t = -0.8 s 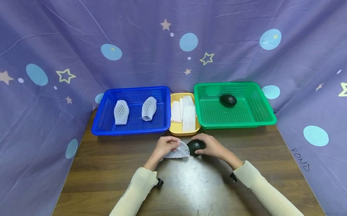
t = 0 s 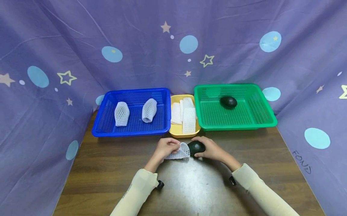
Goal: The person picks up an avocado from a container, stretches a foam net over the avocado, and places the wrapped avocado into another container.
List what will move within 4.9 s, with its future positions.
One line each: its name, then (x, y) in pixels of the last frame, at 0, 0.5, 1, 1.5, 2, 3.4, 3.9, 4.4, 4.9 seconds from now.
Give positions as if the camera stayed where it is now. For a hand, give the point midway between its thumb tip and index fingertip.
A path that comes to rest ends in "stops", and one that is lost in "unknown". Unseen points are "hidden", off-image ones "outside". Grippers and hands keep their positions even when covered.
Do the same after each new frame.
white foam net: (179, 152) (179, 153) (177, 155) (177, 155) (176, 154) (172, 150) (174, 149) (173, 139) (175, 140)
dark green avocado: (196, 148) (196, 144) (189, 144) (190, 145) (192, 149) (191, 153) stops
left hand: (176, 145) (176, 144) (175, 145) (174, 145) (176, 144) (181, 146) (179, 147) (182, 147) (179, 152)
right hand: (189, 148) (190, 143) (185, 143) (185, 144) (185, 148) (183, 154) stops

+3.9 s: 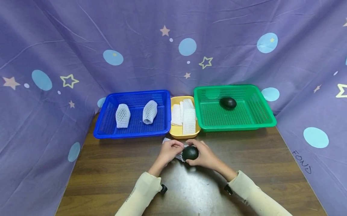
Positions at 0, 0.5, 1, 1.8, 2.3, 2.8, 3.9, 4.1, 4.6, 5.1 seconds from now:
white foam net: (175, 149) (174, 140) (175, 141) (175, 141) (175, 141) (178, 141) (180, 144) (181, 142) (182, 140) (183, 140)
left hand: (179, 148) (182, 148) (179, 152) (182, 152) (180, 151) (182, 150) (182, 155) (181, 152) (182, 150) (185, 150)
right hand: (182, 152) (183, 152) (182, 152) (183, 152) (184, 151) (185, 149) (189, 151) (190, 149) stops

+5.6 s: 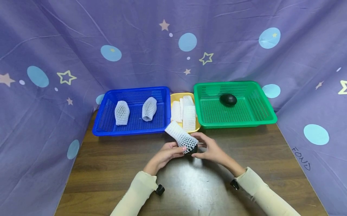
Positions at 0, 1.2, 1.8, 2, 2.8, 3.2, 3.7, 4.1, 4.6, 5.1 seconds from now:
white foam net: (182, 137) (188, 125) (186, 126) (186, 127) (188, 127) (187, 128) stops
dark green avocado: (190, 146) (191, 132) (188, 132) stops
left hand: (182, 147) (183, 134) (180, 132) (180, 133) (178, 133) (179, 132) (179, 136) (179, 136) (178, 133) (179, 132)
right hand: (187, 145) (189, 133) (188, 134) (188, 135) (189, 135) (189, 137) (190, 138) (190, 136) (190, 135) (190, 132)

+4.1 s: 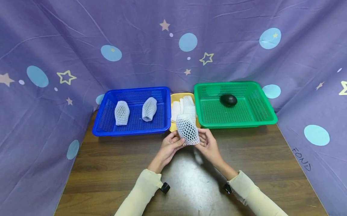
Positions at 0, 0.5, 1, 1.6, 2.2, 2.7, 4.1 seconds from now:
white foam net: (187, 130) (187, 130) (187, 131) (187, 132) (186, 131) (184, 130) (164, 106)
dark green avocado: (187, 131) (187, 130) (187, 130) (187, 130) (186, 129) (184, 128) (164, 106)
left hand: (179, 136) (178, 134) (179, 132) (179, 133) (179, 132) (178, 129) (158, 108)
right hand: (191, 137) (190, 135) (190, 132) (189, 133) (188, 132) (186, 131) (205, 96)

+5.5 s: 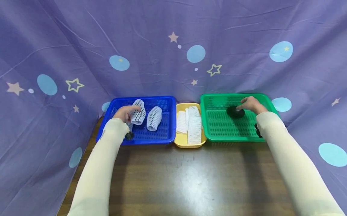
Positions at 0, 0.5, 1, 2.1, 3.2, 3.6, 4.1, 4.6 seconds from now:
white foam net: (138, 112) (141, 114) (140, 115) (137, 120) stops
dark green avocado: (138, 113) (141, 115) (140, 115) (138, 120) stops
dark green avocado: (235, 112) (235, 112) (233, 114) (232, 118) (231, 113) (223, 116) (213, 130) (208, 150)
left hand: (133, 110) (136, 111) (135, 112) (132, 117) stops
right hand: (235, 105) (233, 107) (228, 111) (225, 116) (225, 111) (217, 114) (207, 129) (202, 149)

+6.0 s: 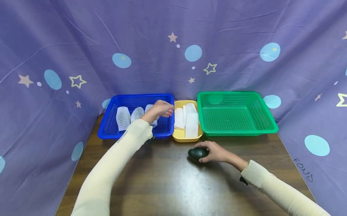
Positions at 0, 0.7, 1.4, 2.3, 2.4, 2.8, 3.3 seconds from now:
left hand: (169, 108) (181, 114) (182, 116) (185, 119) stops

